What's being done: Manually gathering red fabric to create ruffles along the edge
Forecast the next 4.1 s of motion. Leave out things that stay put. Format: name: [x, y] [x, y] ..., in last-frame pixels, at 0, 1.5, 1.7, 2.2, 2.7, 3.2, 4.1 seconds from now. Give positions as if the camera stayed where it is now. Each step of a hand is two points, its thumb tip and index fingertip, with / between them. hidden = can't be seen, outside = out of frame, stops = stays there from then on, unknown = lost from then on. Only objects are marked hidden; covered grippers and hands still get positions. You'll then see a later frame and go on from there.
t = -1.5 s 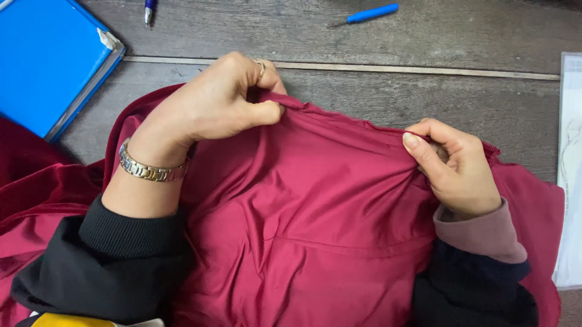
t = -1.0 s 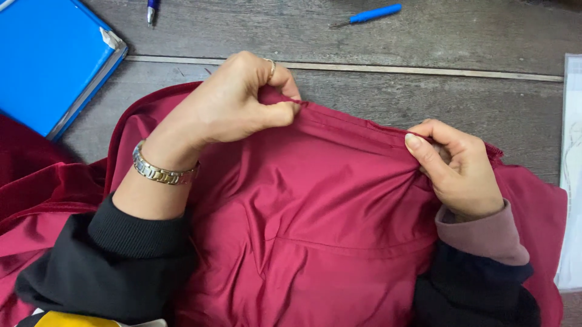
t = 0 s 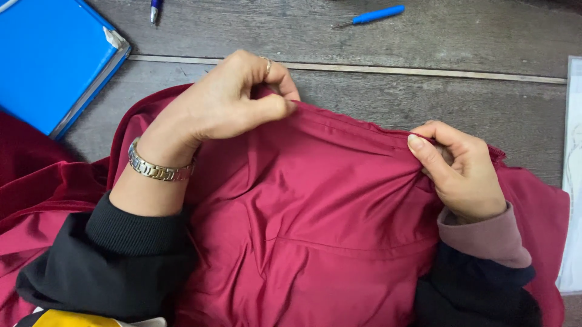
red fabric garment: [311, 213] [298, 210] [299, 208] [300, 206] [310, 209] [322, 213] [329, 216]
left hand: [288, 107]/[292, 115] [236, 108]/[223, 112] [217, 105]/[225, 96] [197, 84]/[195, 65] [285, 99]/[306, 92] [397, 138]/[391, 134] [390, 127]/[386, 136]
right hand: [411, 141]/[408, 147] [421, 137]/[418, 146] [421, 136]/[417, 147] [422, 129]/[404, 126] [455, 113]/[436, 118] [454, 111]/[431, 117] [414, 139]/[416, 139]

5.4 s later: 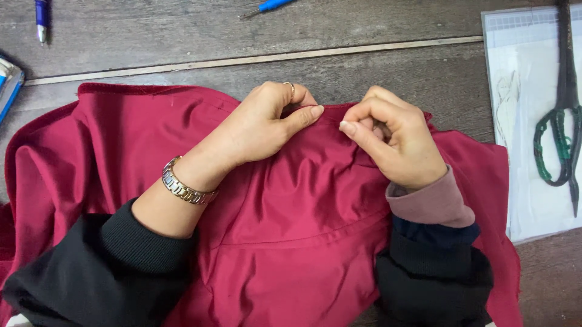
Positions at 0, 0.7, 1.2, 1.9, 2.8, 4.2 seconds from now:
left hand: [321, 110]/[309, 127] [333, 124]/[330, 130] [324, 124]/[335, 117] [332, 139]/[327, 140] [311, 131]/[307, 129] [286, 130]/[298, 125]
right hand: [343, 123]/[344, 130] [336, 134]/[338, 118] [353, 121]/[351, 127] [356, 118]/[355, 125] [352, 110]/[355, 110] [331, 126]/[337, 138]

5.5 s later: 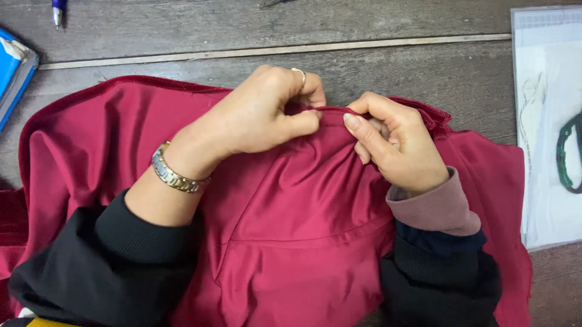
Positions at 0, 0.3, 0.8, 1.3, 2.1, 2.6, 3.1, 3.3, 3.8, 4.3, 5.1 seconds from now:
left hand: [310, 119]/[311, 118] [334, 127]/[313, 128] [293, 117]/[282, 121] [332, 123]/[333, 113] [278, 107]/[284, 112] [304, 120]/[320, 93] [279, 117]/[271, 124] [263, 115]/[249, 118] [280, 124]/[287, 103] [278, 111]/[287, 119] [244, 94]/[268, 86]
right hand: [346, 119]/[349, 130] [344, 119]/[345, 131] [349, 118]/[352, 131] [350, 120]/[351, 131] [354, 119]/[355, 128] [355, 118]/[355, 126] [356, 119]/[358, 128] [355, 120]/[357, 131] [356, 120]/[357, 131] [358, 118]/[359, 129] [360, 119]/[362, 129]

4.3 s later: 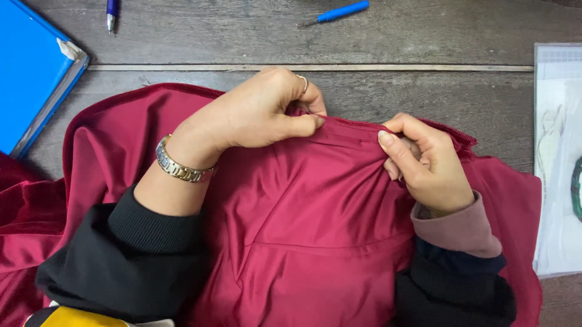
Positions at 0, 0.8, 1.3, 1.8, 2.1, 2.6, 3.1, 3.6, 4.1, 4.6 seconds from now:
left hand: [306, 124]/[313, 132] [276, 106]/[298, 100] [321, 130]/[297, 123] [278, 115]/[282, 120] [261, 111]/[263, 116] [260, 93]/[282, 70] [326, 120]/[320, 123] [284, 115]/[288, 119] [262, 106]/[269, 109] [262, 98]/[293, 98]

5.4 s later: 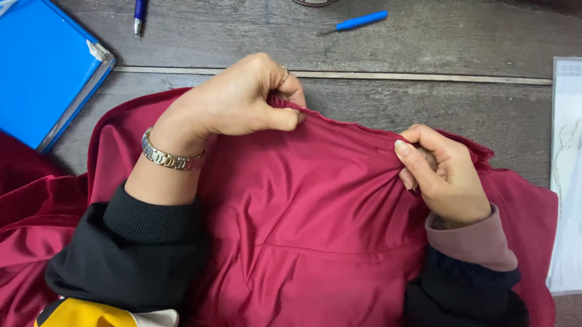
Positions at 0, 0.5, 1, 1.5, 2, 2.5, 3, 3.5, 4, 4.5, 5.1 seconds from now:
red fabric garment: [302, 220] [296, 215] [301, 231] [292, 230] [281, 231] [281, 224] [280, 218] [282, 222] [286, 223] [286, 224] [286, 219]
left hand: [288, 119]/[290, 128] [259, 102]/[258, 109] [272, 134]/[258, 141] [257, 117]/[257, 112] [268, 112]/[276, 125] [281, 127]/[274, 137] [249, 115]/[242, 124] [232, 111]/[231, 116] [304, 138]/[299, 97] [311, 123]/[298, 130] [261, 117]/[268, 124]
right hand: [398, 147]/[399, 156] [403, 145]/[402, 155] [407, 149]/[410, 159] [399, 141]/[401, 153] [395, 141]/[395, 154] [393, 150]/[396, 161] [400, 144]/[404, 156] [403, 145]/[408, 158] [399, 145]/[403, 154] [403, 144]/[401, 143] [406, 143]/[406, 145]

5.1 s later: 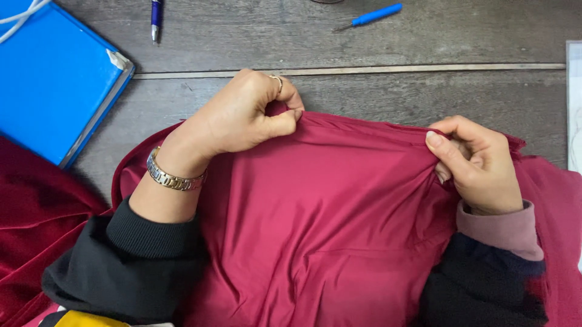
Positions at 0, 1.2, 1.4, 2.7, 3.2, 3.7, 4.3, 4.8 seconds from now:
red fabric garment: [314, 220] [313, 220] [311, 219] [304, 219] [304, 219] [303, 215] stops
left hand: [286, 119]/[293, 126] [269, 115]/[266, 110] [264, 107]/[265, 106] [281, 119]/[276, 123] [265, 113]/[268, 118] [236, 102]/[241, 111] [286, 107]/[285, 113] [242, 101]/[249, 107]

